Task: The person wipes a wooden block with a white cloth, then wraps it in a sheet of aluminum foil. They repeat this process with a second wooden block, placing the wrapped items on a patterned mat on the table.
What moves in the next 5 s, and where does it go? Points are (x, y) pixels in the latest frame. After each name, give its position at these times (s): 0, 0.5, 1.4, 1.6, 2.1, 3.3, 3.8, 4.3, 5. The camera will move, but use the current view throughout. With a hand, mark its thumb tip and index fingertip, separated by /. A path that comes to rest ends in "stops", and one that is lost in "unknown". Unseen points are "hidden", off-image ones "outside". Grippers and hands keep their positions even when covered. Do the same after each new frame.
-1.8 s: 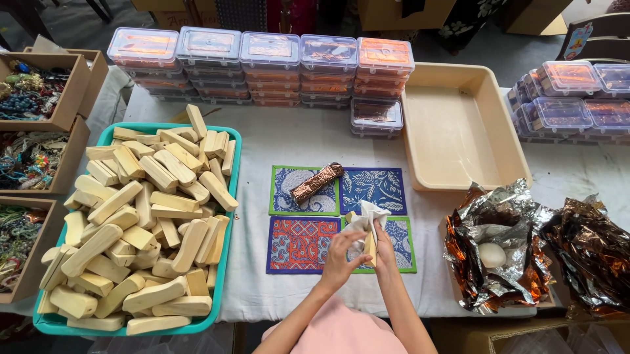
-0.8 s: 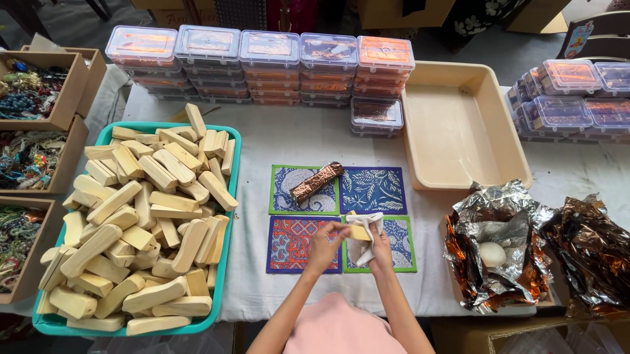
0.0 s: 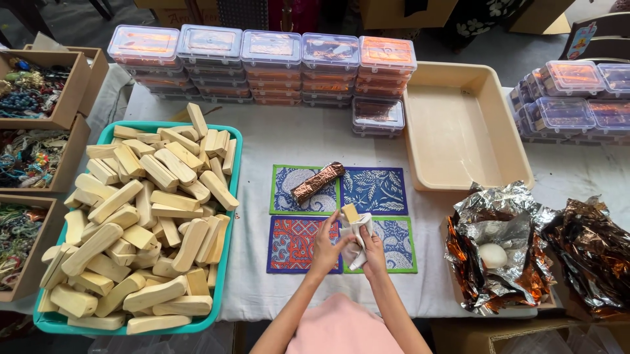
white cloth: (356, 242) (370, 226) (353, 242) (367, 233) (366, 225) (351, 234) (360, 233) (321, 224) (267, 221)
wooden block: (352, 219) (373, 243) (348, 218) (358, 231) (372, 243) (344, 216) (341, 232) stops
left hand: (355, 236)/(334, 209) (369, 251)/(358, 225) (345, 224)/(337, 207) (353, 235)/(347, 224) (371, 264)/(372, 250) (355, 244)/(338, 215) (351, 246)/(333, 225) (320, 228)/(319, 224) (298, 237)/(287, 219)
right hand: (364, 227)/(357, 222) (385, 225)/(372, 219) (362, 228)/(355, 224) (371, 225)/(365, 221) (375, 227)/(371, 223) (357, 227)/(351, 222) (365, 232)/(367, 222) (356, 232)/(344, 222) (359, 239)/(367, 221)

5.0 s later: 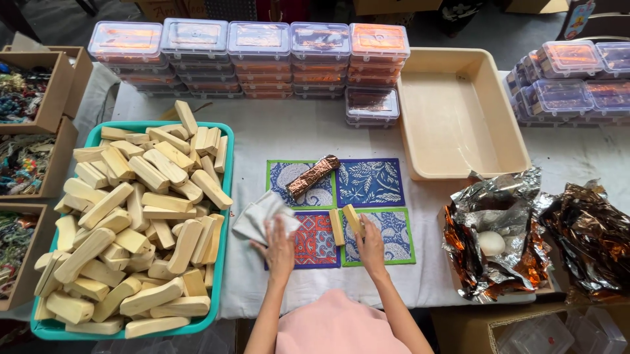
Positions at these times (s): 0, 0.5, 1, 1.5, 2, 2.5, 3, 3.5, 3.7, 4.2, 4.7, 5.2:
wooden block: (353, 220) (347, 225) (345, 226) (345, 232) (343, 231) (342, 225) (341, 221) (341, 214) stops
left hand: (295, 233)/(282, 215) (327, 235)/(323, 225) (337, 241)/(332, 226) (332, 240)/(330, 228) (328, 242)/(334, 219) (334, 239)/(330, 221) (335, 235)/(332, 219) (334, 220)/(330, 208) (334, 221)/(332, 206) (332, 226)/(332, 211) stops
right hand: (356, 232)/(363, 214) (346, 237)/(353, 220) (338, 244)/(345, 223) (339, 247)/(347, 227) (349, 244)/(345, 224) (349, 241)/(350, 218) (349, 234)/(350, 214) (349, 220)/(350, 208) (350, 219)/(350, 207) (351, 225)/(349, 208) (350, 228)/(350, 210) (352, 233)/(353, 201)

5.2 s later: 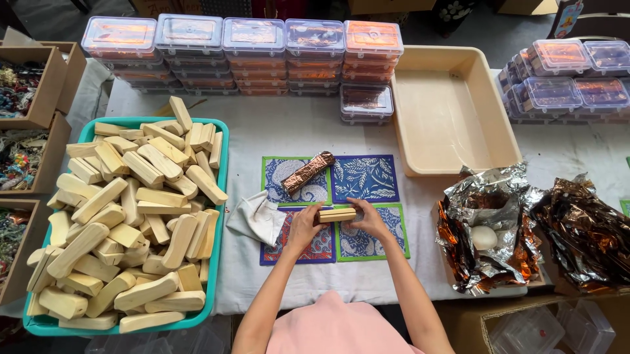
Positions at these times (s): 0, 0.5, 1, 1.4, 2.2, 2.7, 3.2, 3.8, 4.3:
silver and copper foil sheet: hidden hidden (482, 204) (482, 204) (485, 195) (492, 189) (447, 184) (392, 199) (345, 177)
left hand: (326, 227)/(323, 204) (322, 237)/(311, 215) (331, 243)/(330, 234) (425, 221)/(427, 211) (489, 208)/(483, 203) (488, 182)/(477, 185) (496, 232)/(493, 226) (418, 231)/(410, 210) (348, 199)/(355, 199)
right hand: (345, 229)/(346, 197) (348, 229)/(362, 199) (395, 262)/(394, 243) (508, 250)/(504, 248) (480, 235)/(495, 215) (479, 238)/(497, 216) (503, 222)/(490, 206) (444, 215)/(449, 201) (392, 229)/(393, 206)

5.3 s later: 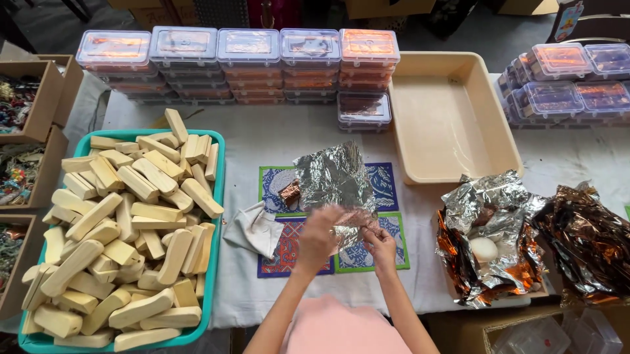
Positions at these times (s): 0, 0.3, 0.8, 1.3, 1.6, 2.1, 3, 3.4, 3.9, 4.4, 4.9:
wooden block: hidden hidden (332, 228) (375, 240) (356, 229) (347, 229) (338, 230) (340, 235) (345, 238) (335, 237) (336, 240)
wooden block: hidden hidden (332, 223) (377, 235) (359, 224) (350, 224) (341, 225) (341, 228) (346, 233) (336, 230) (335, 232)
silver and copper foil sheet: (334, 189) (329, 188) (296, 194) (321, 203) (324, 205) (318, 210) (325, 215) (332, 207) stops
left hand: (340, 226)/(321, 203) (331, 236)/(348, 217) (324, 229)/(322, 213) (339, 250)/(351, 229) (359, 271)/(359, 246) (357, 272)/(355, 258) (356, 275)/(354, 257) (328, 255)/(327, 240) (334, 247)/(338, 227) (324, 247)/(318, 218) (333, 254)/(313, 229)
right hand: (366, 229)/(367, 226) (370, 229)/(363, 228) (338, 237)/(335, 216) (371, 248)/(378, 235) (356, 239)/(360, 221) (345, 238)/(349, 222) (340, 241)/(343, 225) (343, 243)/(344, 226) (343, 249)/(343, 229) stops

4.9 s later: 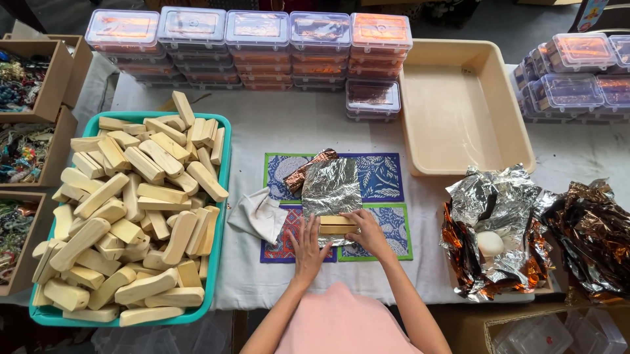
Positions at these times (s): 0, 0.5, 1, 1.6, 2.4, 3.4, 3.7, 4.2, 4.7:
left hand: (332, 242)/(313, 217) (328, 236)/(323, 209) (334, 246)/(330, 240) (333, 237)/(330, 232) (335, 235)/(331, 223) (335, 236)/(339, 221) (336, 237)/(341, 221) (338, 229)/(340, 217) (336, 228)/(337, 211)

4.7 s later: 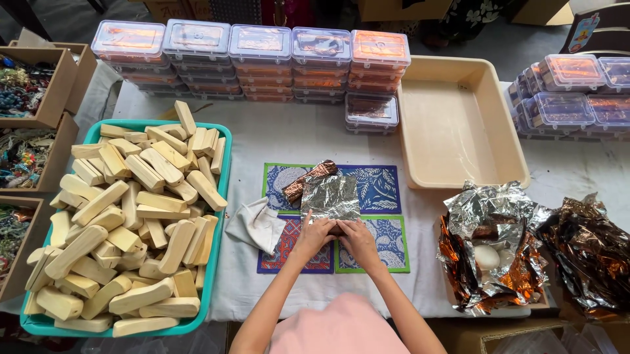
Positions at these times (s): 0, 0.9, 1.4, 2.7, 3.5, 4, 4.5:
left hand: (335, 237)/(336, 221) (325, 231)/(323, 219) (295, 216)/(290, 209) (333, 230)/(335, 217) (332, 232)/(332, 208) (328, 244)/(329, 222) (329, 247)/(327, 227)

